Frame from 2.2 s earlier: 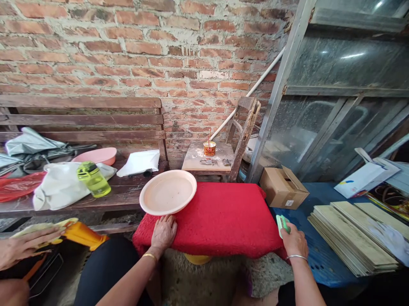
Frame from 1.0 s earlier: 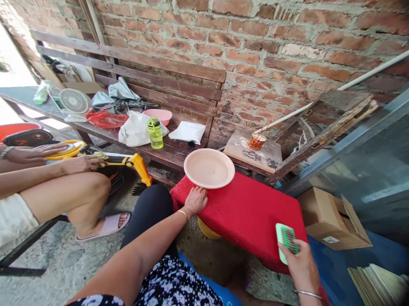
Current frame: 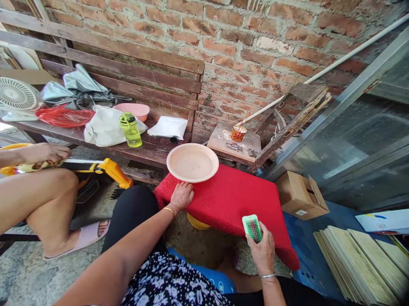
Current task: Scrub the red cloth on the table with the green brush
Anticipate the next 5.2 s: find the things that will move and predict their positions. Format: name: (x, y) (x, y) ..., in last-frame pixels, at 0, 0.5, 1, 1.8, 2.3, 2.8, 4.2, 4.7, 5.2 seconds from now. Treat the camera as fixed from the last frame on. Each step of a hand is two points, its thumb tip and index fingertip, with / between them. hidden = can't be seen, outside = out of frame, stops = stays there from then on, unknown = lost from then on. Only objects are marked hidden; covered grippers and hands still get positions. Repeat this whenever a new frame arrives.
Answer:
green scrub brush: (252, 229) (241, 210) (231, 196) (248, 203) (241, 205) (224, 204) (254, 203) (233, 196) (245, 196)

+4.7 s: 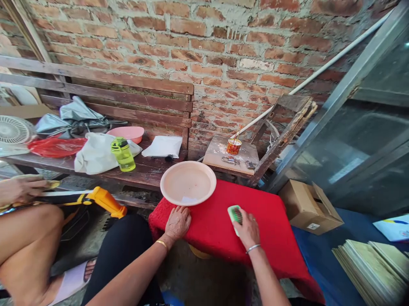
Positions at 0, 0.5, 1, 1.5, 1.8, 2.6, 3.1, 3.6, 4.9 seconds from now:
green scrub brush: (235, 216) (248, 214) (261, 212) (219, 189) (254, 194) (224, 230) (198, 219) (201, 217) (211, 232)
left hand: (187, 214)/(189, 214) (187, 214)/(189, 215) (188, 216)/(190, 215) (187, 218)/(192, 215) (187, 220)/(192, 216) (187, 215)/(191, 216) (172, 204)/(178, 201) (167, 198)/(173, 196) (199, 229)/(202, 229)

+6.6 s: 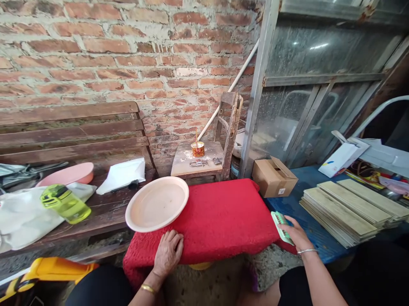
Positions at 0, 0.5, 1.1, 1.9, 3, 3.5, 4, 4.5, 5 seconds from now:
green scrub brush: (282, 226) (234, 214) (259, 209) (239, 213) (268, 204) (209, 218) (272, 208) (201, 235) (199, 233)
right hand: (281, 223)/(283, 217) (236, 217)/(236, 206) (260, 210)/(262, 202) (241, 216)/(240, 207) (265, 202)/(274, 199) (211, 222)/(209, 213) (270, 206)/(278, 203) (205, 240)/(201, 228) (202, 236)/(198, 225)

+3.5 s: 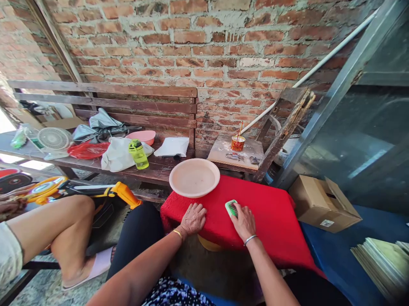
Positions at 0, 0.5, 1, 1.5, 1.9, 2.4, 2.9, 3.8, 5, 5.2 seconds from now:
green scrub brush: (232, 209) (310, 234) (222, 220) (220, 217) (240, 213) (239, 212) (223, 203) (241, 193) (282, 194) (305, 206)
left hand: (203, 215)/(205, 214) (204, 215)/(205, 215) (204, 216)/(205, 214) (204, 216)/(207, 211) (204, 215)/(207, 210) (174, 202)/(178, 197) (174, 189)/(174, 187) (178, 195)/(177, 195) stops
right hand: (234, 213)/(234, 205) (308, 230)/(321, 232) (225, 226)/(223, 213) (222, 221)/(221, 210) (240, 213)/(242, 205) (237, 211)/(240, 203) (223, 204)/(224, 196) (242, 194)/(243, 188) (279, 194)/(286, 191) (298, 201)/(310, 202)

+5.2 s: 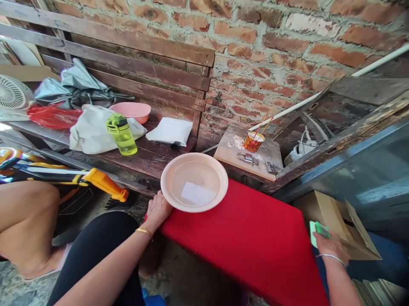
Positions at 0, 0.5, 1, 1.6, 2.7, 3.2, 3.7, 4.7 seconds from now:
green scrub brush: (319, 233) (221, 208) (334, 268) (248, 229) (238, 230) (272, 234) (288, 252) (332, 300)
right hand: (313, 227)/(325, 229) (227, 214)/(228, 203) (329, 258)/(336, 258) (248, 233)/(250, 221) (241, 235)/(242, 221) (271, 239)/(276, 231) unknown

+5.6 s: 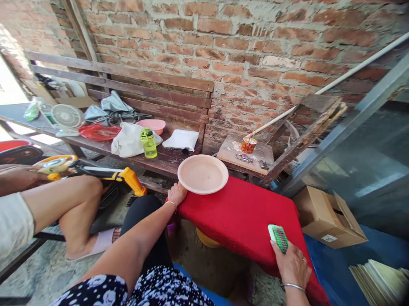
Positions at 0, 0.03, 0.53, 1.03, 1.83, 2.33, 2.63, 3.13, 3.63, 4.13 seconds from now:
green scrub brush: (279, 238) (278, 238) (216, 219) (295, 255) (243, 230) (271, 236) (211, 207) (313, 248) (279, 243) (312, 258)
right hand: (275, 241)/(286, 243) (274, 240)/(286, 242) (217, 225)/(224, 214) (289, 250)/(303, 251) (243, 234)/(250, 229) (267, 238)/(277, 236) (213, 213)/(217, 206) (307, 244)/(321, 256) (280, 244)/(286, 240) (304, 254)/(313, 254)

